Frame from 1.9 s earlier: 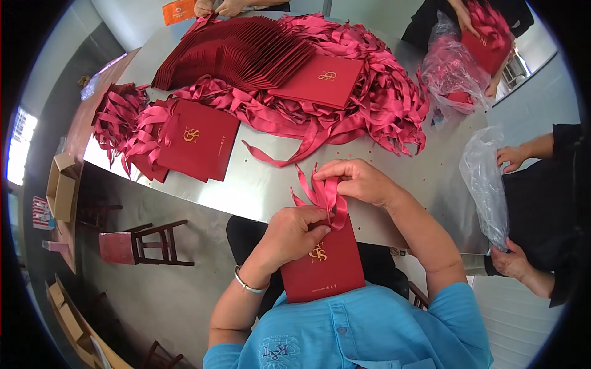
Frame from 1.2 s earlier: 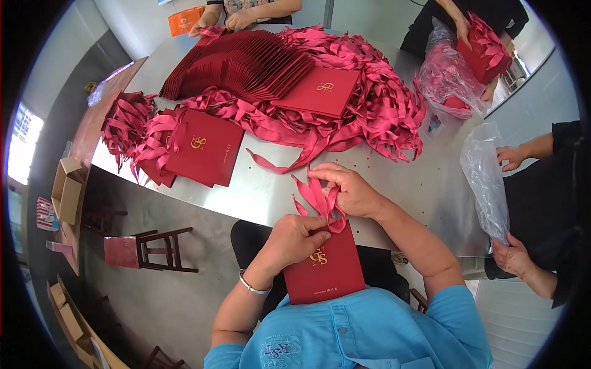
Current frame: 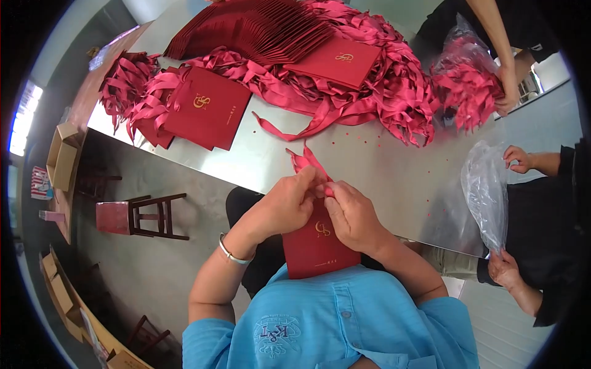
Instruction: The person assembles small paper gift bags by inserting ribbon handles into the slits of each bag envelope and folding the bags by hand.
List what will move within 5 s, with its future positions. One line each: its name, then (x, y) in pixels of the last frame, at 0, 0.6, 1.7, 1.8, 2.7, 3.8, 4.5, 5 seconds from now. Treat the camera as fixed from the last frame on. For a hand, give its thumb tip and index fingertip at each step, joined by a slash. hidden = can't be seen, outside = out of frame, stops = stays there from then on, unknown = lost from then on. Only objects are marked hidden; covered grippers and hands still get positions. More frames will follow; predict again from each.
pink satin ribbon handle: (326, 188) (326, 204) (336, 207) (335, 206) (334, 208) (325, 222) (337, 216) (335, 220)
left hand: (304, 198)/(319, 182) (288, 216)/(301, 205) (299, 220)/(309, 214) (298, 218)/(308, 211) (299, 225)/(308, 219) (308, 226)/(310, 219) stops
right hand: (330, 199)/(325, 187) (321, 206)/(321, 197) (328, 207)/(327, 202) (327, 208)/(325, 204) (327, 214)/(322, 207) (329, 225)/(320, 215) (323, 213)/(323, 208) (319, 221)/(320, 216)

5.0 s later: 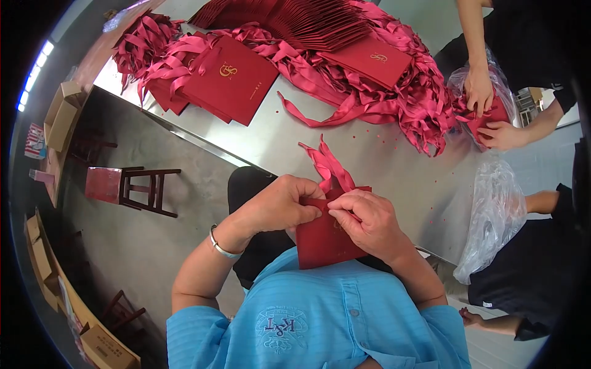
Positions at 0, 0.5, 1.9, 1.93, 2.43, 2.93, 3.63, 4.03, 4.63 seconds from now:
red paper gift bag with gold logo: (331, 232) (329, 232) (342, 235) (342, 235) (347, 236) (337, 234) (325, 241) (326, 245) (324, 247)
pink satin ribbon handle: (351, 212) (363, 197) (340, 237) (340, 237) (333, 211) (337, 204) (328, 212) (323, 210) (326, 218)
left hand: (320, 214)/(324, 210) (318, 211)/(324, 206) (315, 215)/(313, 203) (315, 215)/(314, 203) (323, 221)/(322, 213) (314, 213)/(312, 203) (309, 205)/(311, 199) (316, 219)/(317, 204) (313, 222)/(317, 208)
right hand: (333, 211)/(337, 205) (332, 215)/(332, 212) (328, 207)/(314, 197) (328, 207)/(314, 197) (327, 152)/(325, 142) (362, 176)/(365, 169) (344, 217)/(349, 207) (329, 200)/(338, 202) (317, 183)/(318, 181)

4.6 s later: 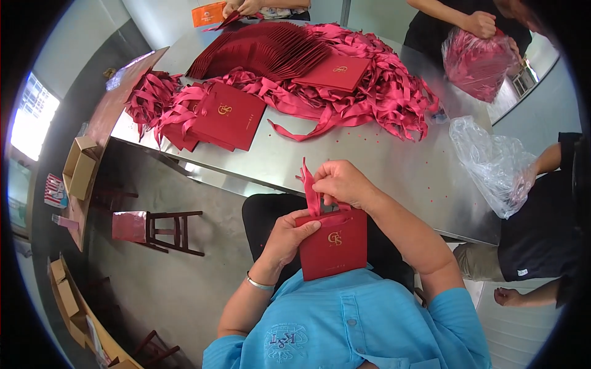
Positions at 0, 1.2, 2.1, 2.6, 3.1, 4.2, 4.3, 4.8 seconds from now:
red paper gift bag with gold logo: (332, 244) (330, 240) (325, 240) (318, 233) (182, 130) (241, 113) (234, 114) (229, 111)
pink satin ribbon handle: (328, 216) (329, 210) (316, 215) (307, 209) (154, 130) (211, 103) (207, 102) (203, 96)
left hand: (317, 222)/(320, 211) (306, 223)/(309, 213) (297, 217)/(299, 211) (288, 205)/(292, 202) (138, 147)/(139, 144) (266, 139)/(262, 117) (261, 134)/(257, 116) (271, 136)/(271, 126)
right hand: (312, 186)/(314, 185) (326, 176)/(325, 164) (325, 204)/(336, 197) (332, 203)/(339, 190) (351, 191)/(352, 185) (345, 192)/(348, 190) (342, 191)/(344, 188) (348, 77)/(339, 91)

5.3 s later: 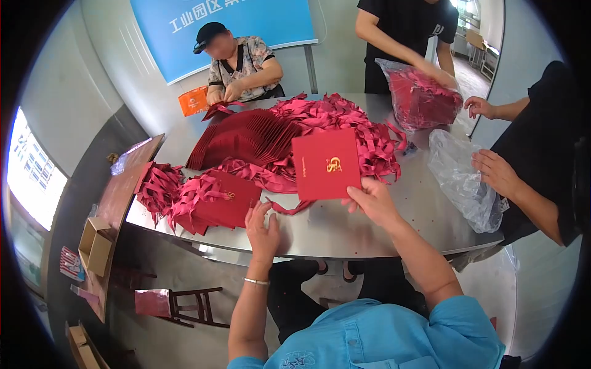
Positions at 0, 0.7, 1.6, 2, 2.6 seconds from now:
red paper gift bag with gold logo: (326, 165) (311, 221) (323, 281) (328, 289) (334, 286)
left hand: (271, 215)/(268, 204) (321, 233)/(284, 204) (304, 261)/(318, 257) (304, 263)/(317, 263) (304, 269)/(311, 264)
right hand: (349, 187)/(344, 189) (340, 240)/(335, 225) (323, 265)/(319, 232) (334, 268)/(331, 245) (337, 254)/(335, 243)

